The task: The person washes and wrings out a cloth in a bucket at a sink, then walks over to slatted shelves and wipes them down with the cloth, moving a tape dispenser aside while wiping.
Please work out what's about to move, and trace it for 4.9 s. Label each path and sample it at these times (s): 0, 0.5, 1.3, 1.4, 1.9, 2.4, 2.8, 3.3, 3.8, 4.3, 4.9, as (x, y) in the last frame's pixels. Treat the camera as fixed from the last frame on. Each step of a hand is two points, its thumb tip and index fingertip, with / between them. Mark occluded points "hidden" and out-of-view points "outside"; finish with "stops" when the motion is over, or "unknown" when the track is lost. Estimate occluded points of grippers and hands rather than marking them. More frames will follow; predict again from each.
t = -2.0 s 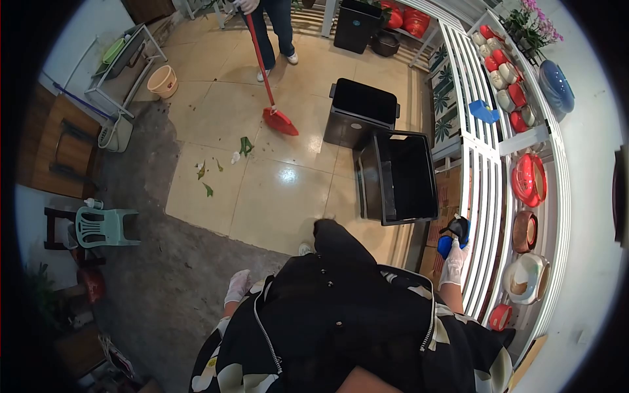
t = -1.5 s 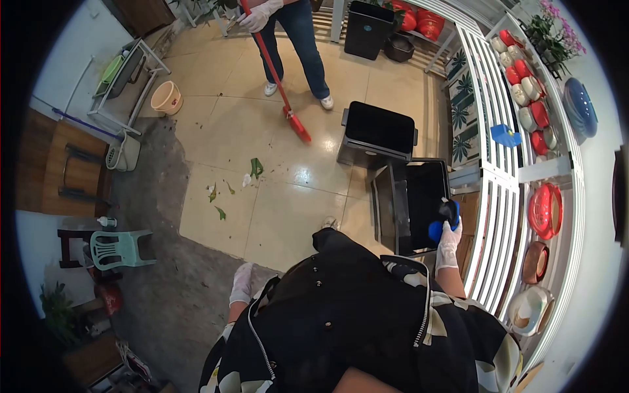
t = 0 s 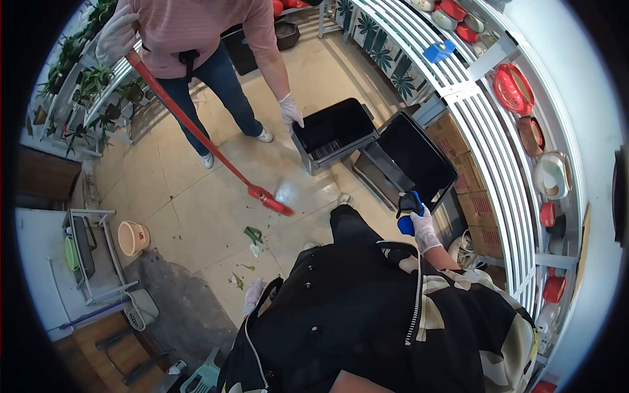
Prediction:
blue cleaning cloth: (409, 212) (423, 184) (429, 118) (430, 106) (433, 82) (434, 81) (414, 57) (390, 32) outside outside outside
left hand: (259, 277)/(262, 278) (271, 228)/(274, 231) (265, 193)/(267, 199) (259, 172)/(261, 178) (266, 91)/(264, 98) (298, 51)/(296, 57) (321, 27)/(316, 32) (321, 8)/(320, 12) outside/(288, 4) (265, 13)/(266, 17) (272, 11)/(273, 17)
right hand: (410, 212)/(420, 203) (423, 185)/(432, 179) (430, 118)/(439, 116) (431, 105)/(442, 103) (431, 85)/(446, 79) (430, 87)/(441, 78) (412, 64)/(421, 53) (388, 36)/(396, 30) outside outside outside

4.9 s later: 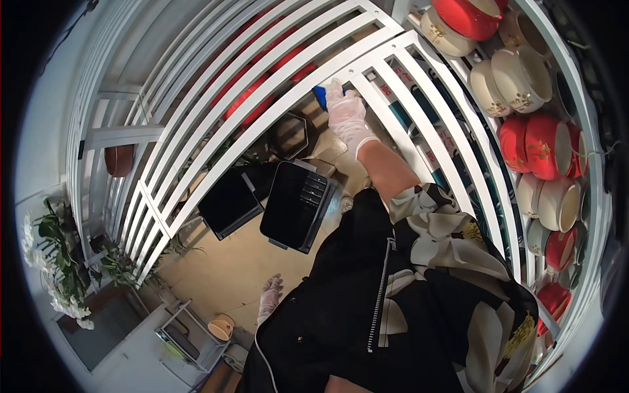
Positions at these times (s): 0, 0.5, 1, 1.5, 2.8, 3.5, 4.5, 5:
blue cleaning cloth: (322, 96) (369, 166) (446, 270) (445, 305) (476, 332) (489, 322) (501, 311) (503, 290)
blue tape dispenser: (498, 295) (498, 295) (498, 295) (498, 295) (498, 295) (497, 298) (498, 302) (507, 305)
left hand: (275, 278)/(279, 275) (282, 246)/(285, 244) (278, 221)/(280, 220) (337, 211)/(337, 206) (493, 307)/(487, 295) (496, 308)/(492, 298) (493, 310)/(496, 300) (502, 314)/(505, 303)
right hand: (336, 106)/(331, 87) (374, 174)/(369, 158) (447, 277)/(444, 262) (447, 311)/(450, 301) (473, 332)/(477, 335) (485, 322)/(490, 324) (495, 313)/(501, 311) (492, 300)/(496, 295)

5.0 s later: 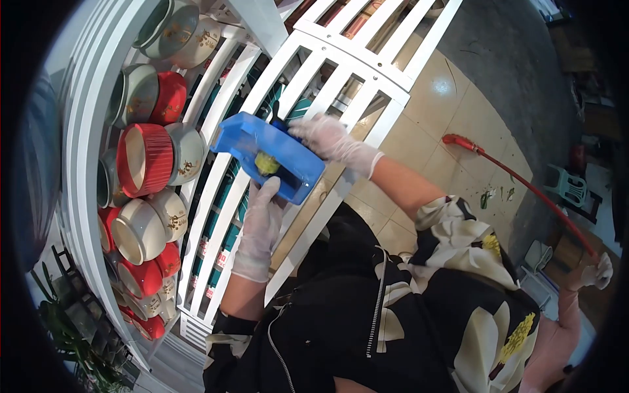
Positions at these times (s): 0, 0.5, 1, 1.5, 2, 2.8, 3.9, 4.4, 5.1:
blue cleaning cloth: (281, 122) (313, 128) (345, 70) (274, 146) (273, 143) (273, 144) (284, 161) (286, 165) (294, 163)
blue tape dispenser: (267, 157) (259, 191) (274, 191) (313, 132) (352, 101) (352, 101) (348, 106) stops
left hand: (276, 180)/(270, 159) (267, 214)/(263, 192) (281, 213)/(277, 191) (322, 152)/(313, 135) (365, 116)/(349, 109) (367, 112)/(350, 111) (240, 299)/(236, 292) (260, 331)/(263, 325) (254, 330)/(257, 324)
right hand: (307, 130)/(298, 122) (325, 147)/(316, 133) (349, 87)/(345, 71) (288, 176)/(289, 149) (312, 144)/(307, 136) (293, 167)/(282, 146) (296, 174)/(275, 154) (290, 169)/(269, 158) (306, 172)/(291, 157)

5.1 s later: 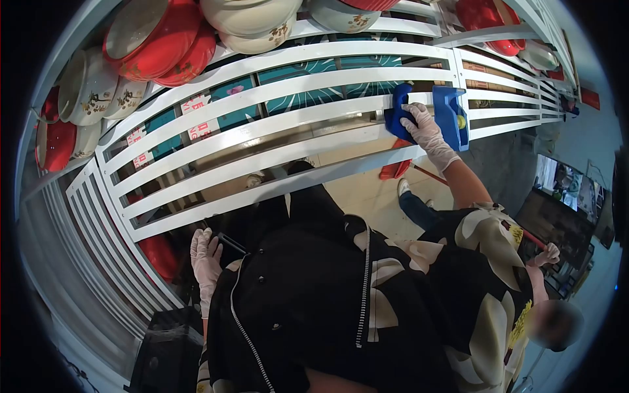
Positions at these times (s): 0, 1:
blue cleaning cloth: (399, 111) (356, 124)
left hand: (199, 237)/(200, 231) (206, 250)/(206, 244)
right hand: (401, 124)/(402, 106) (354, 143)/(353, 118)

